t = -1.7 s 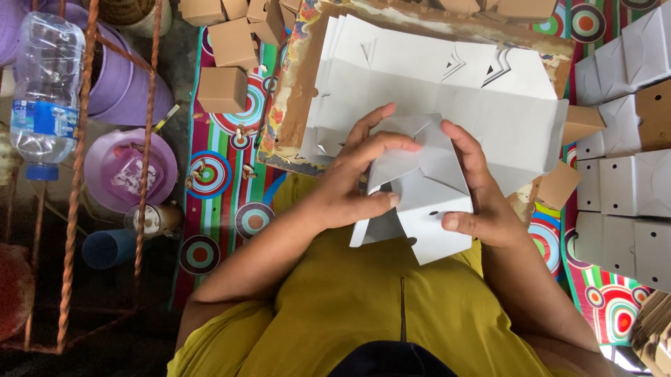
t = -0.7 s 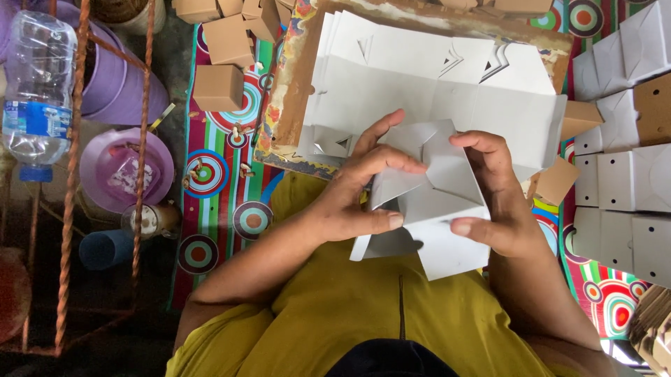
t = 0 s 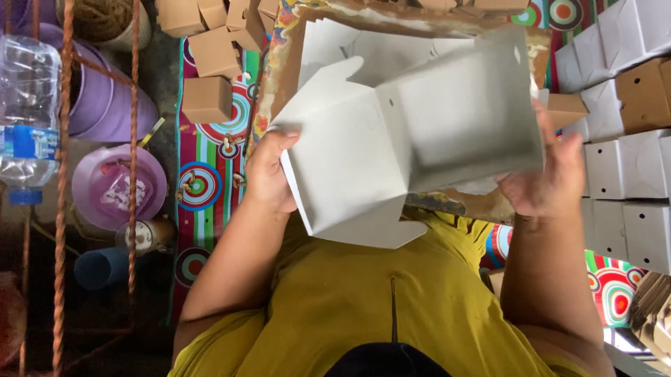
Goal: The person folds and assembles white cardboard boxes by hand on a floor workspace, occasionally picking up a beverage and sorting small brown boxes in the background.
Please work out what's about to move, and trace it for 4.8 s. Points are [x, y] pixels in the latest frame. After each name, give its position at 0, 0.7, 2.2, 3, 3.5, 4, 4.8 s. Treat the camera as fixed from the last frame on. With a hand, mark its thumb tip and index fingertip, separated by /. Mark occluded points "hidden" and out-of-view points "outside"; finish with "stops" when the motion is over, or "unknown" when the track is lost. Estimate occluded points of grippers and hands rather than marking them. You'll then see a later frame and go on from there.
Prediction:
white cardboard box: [409, 141] [420, 136] [418, 167] [426, 148] [438, 141] [414, 140] [428, 166]
left hand: [293, 135]/[315, 127] [308, 112]/[355, 70] [380, 142]/[389, 104] [372, 136]/[384, 130] [373, 85]/[383, 54] [341, 118]/[324, 68] [408, 145]/[436, 89]
right hand: [562, 135]/[518, 101] [517, 134]/[525, 85] [474, 161]/[508, 102] [570, 105]/[576, 106] [584, 83]/[611, 52] [472, 144]/[546, 49] [430, 159]/[451, 98]

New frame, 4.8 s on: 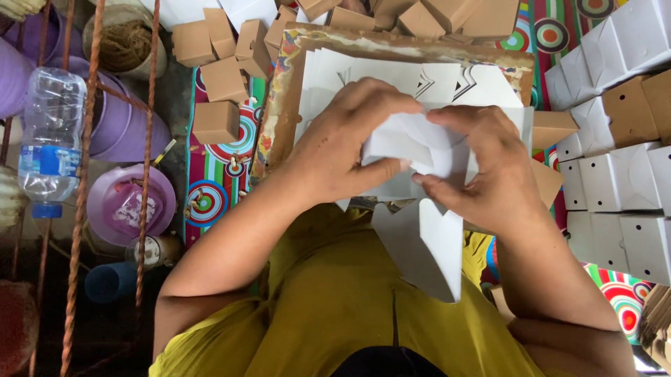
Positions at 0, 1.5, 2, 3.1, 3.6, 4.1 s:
white cardboard box: [417, 178] [390, 167] [392, 145] [409, 117] [402, 118] [399, 121]
left hand: [398, 159]/[420, 109] [274, 117]/[279, 98] [281, 80]/[288, 57] [375, 173]/[385, 98] [373, 160]/[375, 106] [370, 160]/[371, 111]
right hand: [421, 172]/[435, 117] [561, 159]/[501, 125] [518, 155]/[514, 115] [416, 149]/[441, 88] [413, 154]/[436, 91] [412, 155]/[433, 96]

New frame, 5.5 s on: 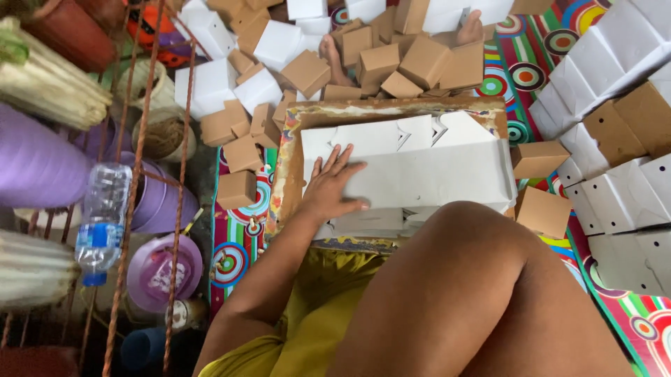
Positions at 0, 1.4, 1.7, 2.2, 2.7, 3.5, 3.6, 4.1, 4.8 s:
white cardboard box: [409, 176] [424, 244] stops
white cardboard box: [257, 92] [262, 98] [264, 100] [266, 106] [342, 207] [363, 261] [363, 260] [362, 243] [357, 246]
left hand: [368, 208]/[365, 165] [265, 115]/[249, 87] [268, 116]/[255, 88] [248, 132]/[245, 116] [303, 228]/[310, 196] [304, 270]/[318, 231] [306, 266]/[319, 228] [334, 247]/[322, 209] [381, 303]/[323, 218]
right hand: [330, 222]/[308, 206] [415, 212]/[416, 192] [411, 206]/[413, 189] [409, 206]/[409, 191] [443, 254]/[419, 186] [439, 268]/[420, 207] [435, 271]/[420, 206] [381, 271]/[407, 201] [373, 295]/[408, 196]

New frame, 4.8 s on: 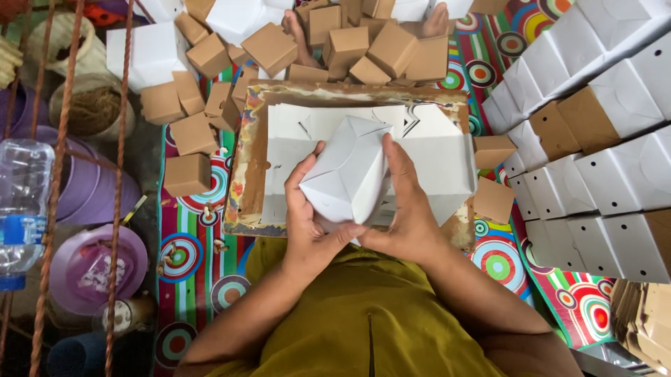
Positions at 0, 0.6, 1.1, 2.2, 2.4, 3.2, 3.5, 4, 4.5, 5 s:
white cardboard box: [348, 176] [373, 187] [379, 186] [374, 180] [375, 184] [382, 168] [400, 169] [400, 188] [399, 188] [381, 184]
left hand: [367, 228]/[313, 155] [313, 198]/[279, 145] [281, 175]/[285, 158] [297, 190]/[300, 172] [304, 173]/[299, 157] [323, 183]/[314, 170] [352, 196]/[346, 178] [342, 202]/[351, 182] [342, 183]/[346, 173] [319, 164]/[316, 148]
right hand: [355, 230]/[391, 136] [450, 209]/[436, 171] [465, 164]/[462, 159] [460, 165]/[465, 157] [459, 168]/[494, 140] [435, 181]/[504, 154] [397, 166]/[390, 145] [403, 180]/[390, 181] [424, 175]/[432, 159] [403, 168]/[393, 168]

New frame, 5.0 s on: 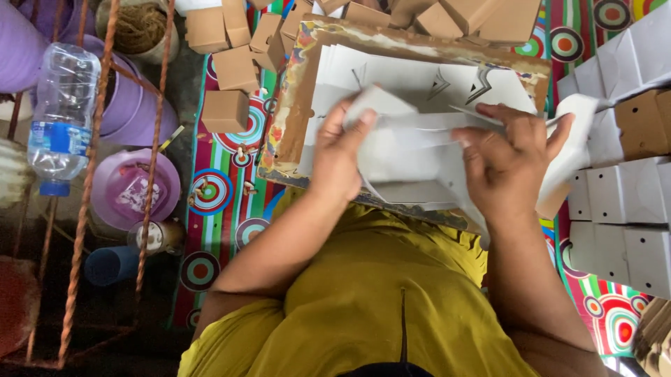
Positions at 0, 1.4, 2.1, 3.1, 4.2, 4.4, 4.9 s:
white cardboard box: [440, 152] [462, 131] [452, 146] [440, 120] [420, 130] stops
left hand: [376, 118]/[376, 99] [436, 131]/[438, 121] [414, 114]/[412, 118] [349, 70]/[346, 75] [311, 162]/[323, 164] [315, 155]/[325, 161] [284, 123]/[295, 119]
right hand: [469, 137]/[457, 136] [475, 128]/[470, 120] [498, 144]/[494, 133] [522, 127]/[507, 124] [412, 181]/[427, 129] [417, 175]/[431, 127] [420, 177]/[430, 131]

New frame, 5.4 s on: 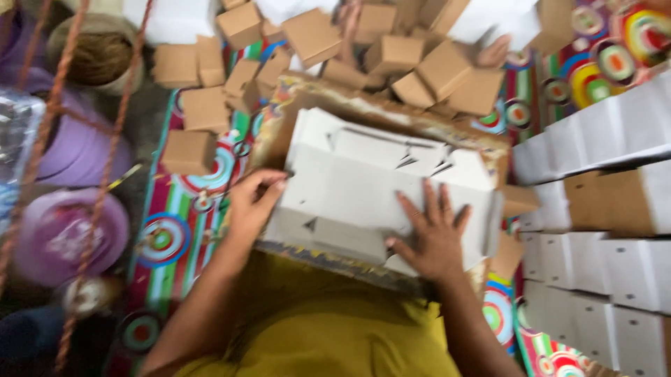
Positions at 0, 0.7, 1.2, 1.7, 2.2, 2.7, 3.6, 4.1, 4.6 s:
white cardboard box: [170, 21] [170, 21] [170, 21] [170, 21] [180, 4] [179, 8] [328, 89] [398, 208] [523, 220]
left hand: [284, 183]/[284, 175] [271, 178]/[273, 176] [268, 178]/[269, 174] [229, 74]/[223, 62] [222, 19]/[168, 22] [220, 13]/[155, 0] [305, 150]/[261, 53] [373, 277]/[396, 167] [360, 238]/[363, 192]
right hand: [385, 243]/[396, 197] [390, 239]/[399, 199] [390, 238]/[399, 198] [393, 226]/[402, 181] [399, 221]/[409, 172] [398, 221]/[412, 169] [411, 221]/[429, 160] [408, 271]/[432, 182] [530, 250]/[562, 195]

